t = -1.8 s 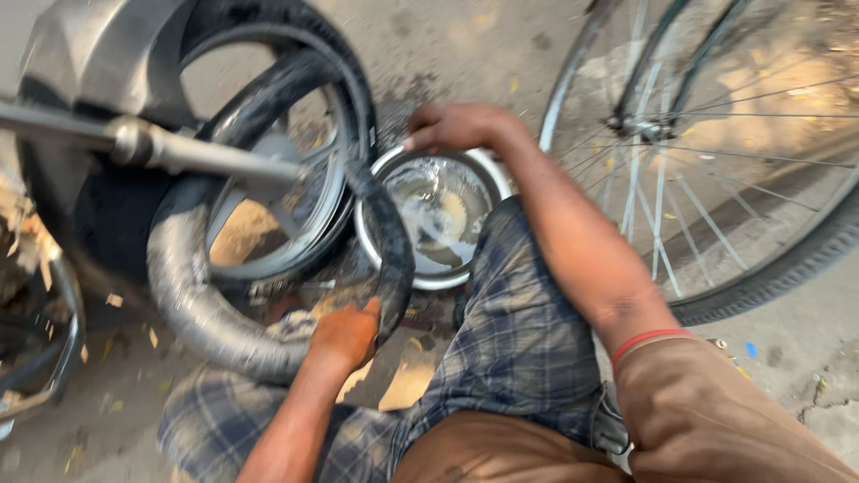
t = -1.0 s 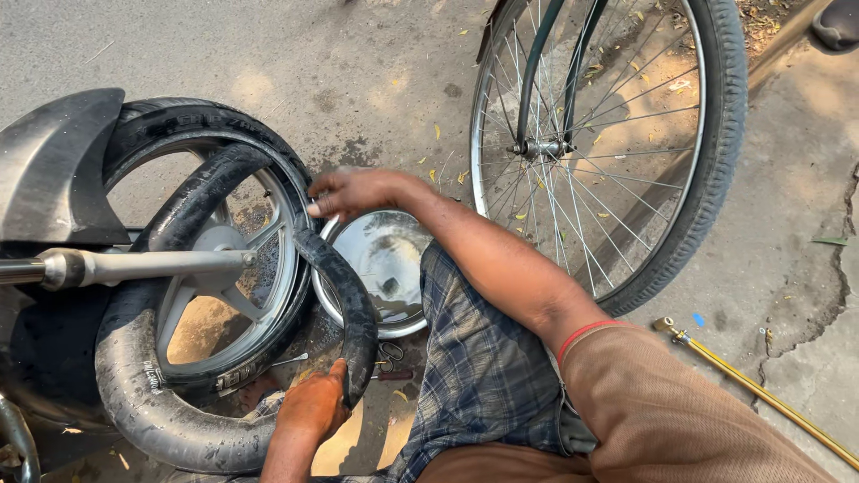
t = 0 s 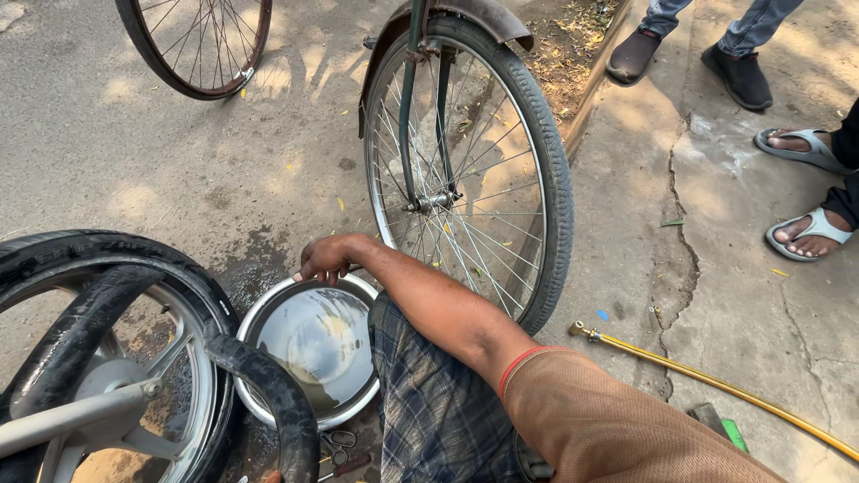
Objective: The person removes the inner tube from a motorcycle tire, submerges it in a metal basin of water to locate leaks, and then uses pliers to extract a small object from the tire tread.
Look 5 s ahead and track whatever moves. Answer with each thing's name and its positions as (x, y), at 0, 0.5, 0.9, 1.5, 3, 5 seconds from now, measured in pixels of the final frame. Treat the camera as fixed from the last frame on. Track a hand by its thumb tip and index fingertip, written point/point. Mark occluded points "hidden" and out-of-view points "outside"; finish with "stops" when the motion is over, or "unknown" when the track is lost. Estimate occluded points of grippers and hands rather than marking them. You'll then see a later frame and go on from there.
black rubber inner tube: (279, 396) (255, 395) (244, 344) (230, 356) (172, 418) outside
left hand: (296, 418)/(288, 387) (296, 376)/(288, 347) (296, 369)/(286, 340) unknown
right hand: (296, 280)/(310, 276) (306, 289)/(318, 289) (271, 243)/(279, 243) (292, 420)/(226, 410) (275, 370)/(281, 315) unknown

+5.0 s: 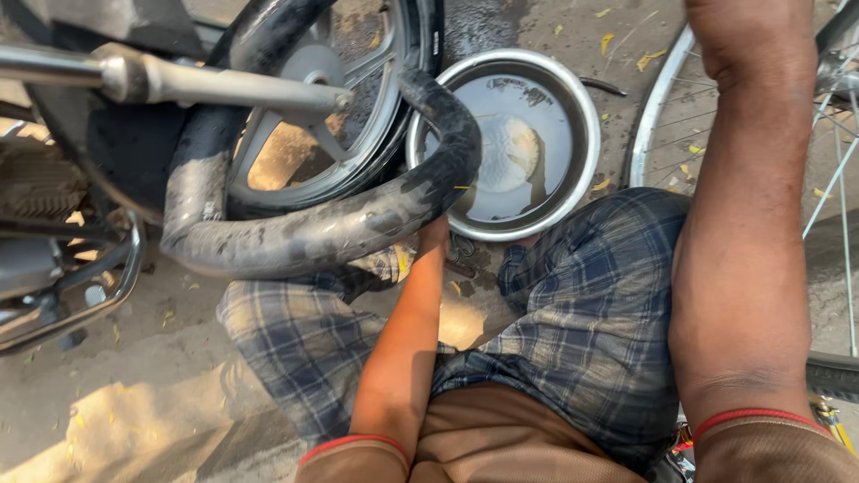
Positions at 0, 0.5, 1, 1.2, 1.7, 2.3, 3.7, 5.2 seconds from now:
black rubber inner tube: (302, 241) (302, 241) (302, 241) (302, 241) (302, 241) (302, 241) (302, 241) (367, 160)
round metal basin: (505, 145) (502, 150) (529, 149) (493, 149) (529, 122) (545, 61) (561, 14) (723, 10)
left hand: (444, 191)/(430, 181) (424, 188)/(429, 183) (435, 179)/(449, 176) (411, 185)/(425, 180) (436, 165)/(452, 160) (469, 135)/(478, 136) (494, 139)/(439, 124) (535, 175)/(543, 164)

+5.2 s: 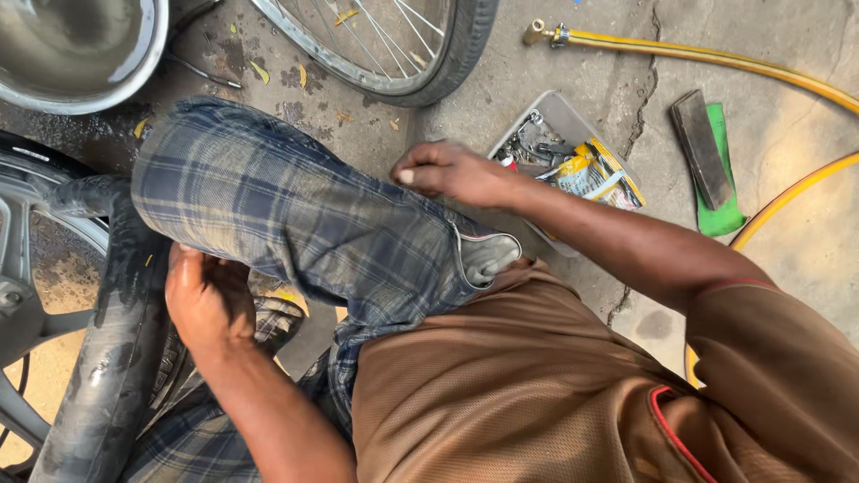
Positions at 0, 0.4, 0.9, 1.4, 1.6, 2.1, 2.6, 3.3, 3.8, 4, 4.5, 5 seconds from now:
black rubber inner tube: (118, 342) (72, 344) (67, 424) outside outside outside (180, 362) (281, 380) (287, 374) (277, 395) (240, 406) (227, 406)
small green valve tool: hidden hidden (293, 266) (293, 266) (293, 266) (293, 266) (293, 266) (293, 266) (277, 258) (284, 271) (286, 162) (92, 196)
screwdriver with dark red handle: (317, 281) (317, 281) (317, 281) (317, 281) hidden hidden hidden (320, 308) stops
left hand: (191, 239)/(200, 217) (66, 404)/(120, 338) outside outside outside outside (131, 337)/(200, 358) (296, 308)/(295, 287) (303, 308)/(257, 269) (295, 306)/(260, 273) (281, 322)/(245, 295) (222, 319)/(205, 296)
right hand: (400, 171)/(398, 175) (513, 79)/(520, 72) (468, 177)/(473, 171) (251, 357)/(252, 327) (298, 330)/(304, 315) (316, 279)/(318, 271) (310, 287)/(313, 275) (308, 303)/(321, 294) (299, 259)/(293, 248) (297, 255)/(292, 247) (279, 156)/(274, 153) (91, 181)/(80, 174)

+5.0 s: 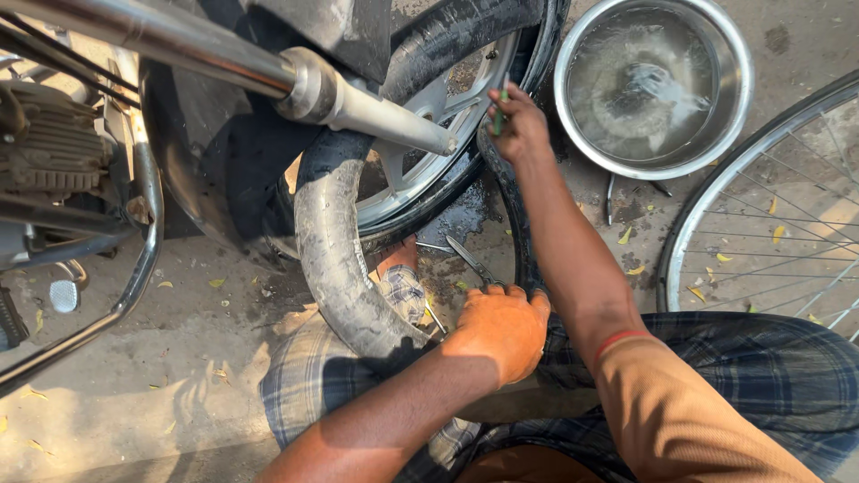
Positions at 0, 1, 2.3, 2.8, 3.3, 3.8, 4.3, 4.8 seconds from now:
black rubber inner tube: (356, 315) (348, 289) (350, 281) stops
small green valve tool: (499, 110) (463, 93) (463, 88) (463, 87) (476, 83) (462, 89) (460, 89) (467, 93)
left hand: (527, 336)/(527, 301) (529, 313)/(520, 242) (538, 316)/(527, 244) (536, 316)/(526, 245) (535, 319)/(525, 249) (537, 320)/(528, 246) (538, 323)/(527, 250) (541, 322)/(533, 245)
right hand: (504, 100)/(504, 86) (473, 84)/(472, 75) (473, 76)/(467, 81) (481, 76)/(473, 82) (481, 79)/(474, 86) (478, 73)/(472, 78) (480, 75)/(472, 79) (483, 74)/(481, 79)

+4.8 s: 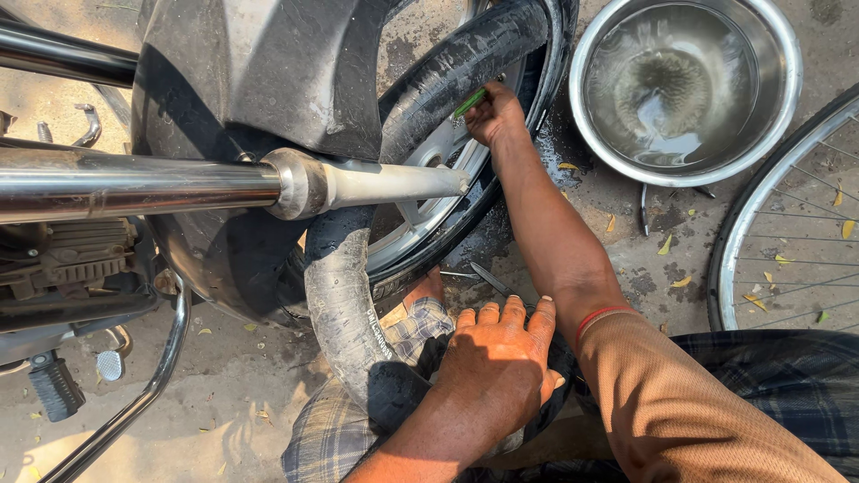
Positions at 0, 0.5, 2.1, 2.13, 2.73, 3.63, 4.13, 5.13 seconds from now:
black rubber inner tube: (356, 342) (354, 345) (325, 406) (318, 411) (374, 375) (395, 370) (414, 410) (470, 356)
small green valve tool: (470, 103) (477, 95) hidden hidden outside hidden hidden hidden
left hand: (557, 381)/(545, 299) (556, 385)/(544, 301) (475, 408)/(468, 375) (467, 404)/(464, 372) (432, 350)/(437, 326) (445, 371)/(442, 331) (425, 387)/(428, 361) (429, 372)/(447, 340)

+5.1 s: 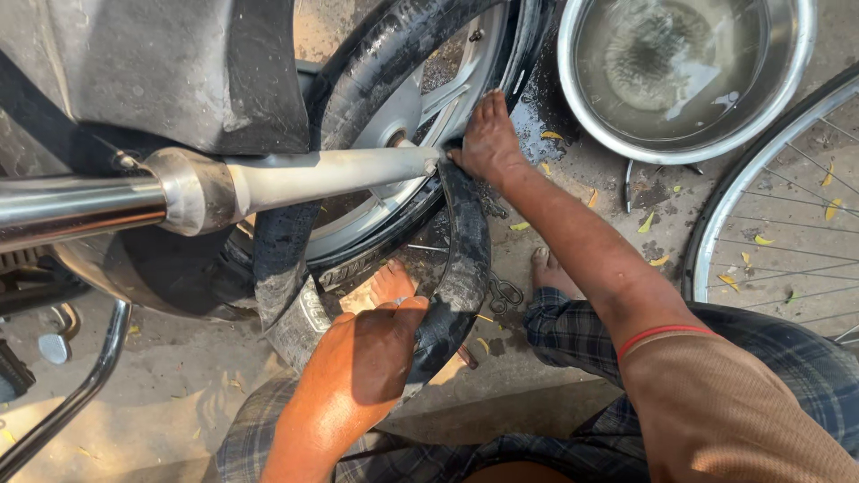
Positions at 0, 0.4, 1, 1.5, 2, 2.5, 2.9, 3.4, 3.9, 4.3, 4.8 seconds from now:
black rubber inner tube: (443, 322) (463, 322) (465, 314) (462, 313) (439, 309) (510, 222) (373, 82) (359, 74) (354, 58) (374, 112) (402, 114)
metal pliers: (644, 177) (644, 177) (644, 177) (644, 177) (644, 177) (644, 177) (644, 177) (644, 177) (644, 177) (637, 203) (596, 225)
left hand: (397, 339)/(418, 305) (429, 347)/(439, 320) (435, 357)/(432, 315) (442, 351)/(436, 296) (388, 317)/(389, 288) (484, 208)/(476, 186) (491, 99)/(472, 86) (477, 77)/(467, 61) (469, 61)/(465, 51) (473, 90)/(469, 81) (478, 95)/(462, 90)
right hand: (447, 147)/(471, 101) (455, 149)/(464, 111) (488, 56)/(501, 28) (487, 59)/(501, 34) (498, 82)/(519, 51) (477, 80)/(502, 58) (524, 120)/(518, 137) (511, 115)/(516, 111) (570, 176)/(579, 172) (622, 213)/(649, 213) (614, 221)/(618, 229)

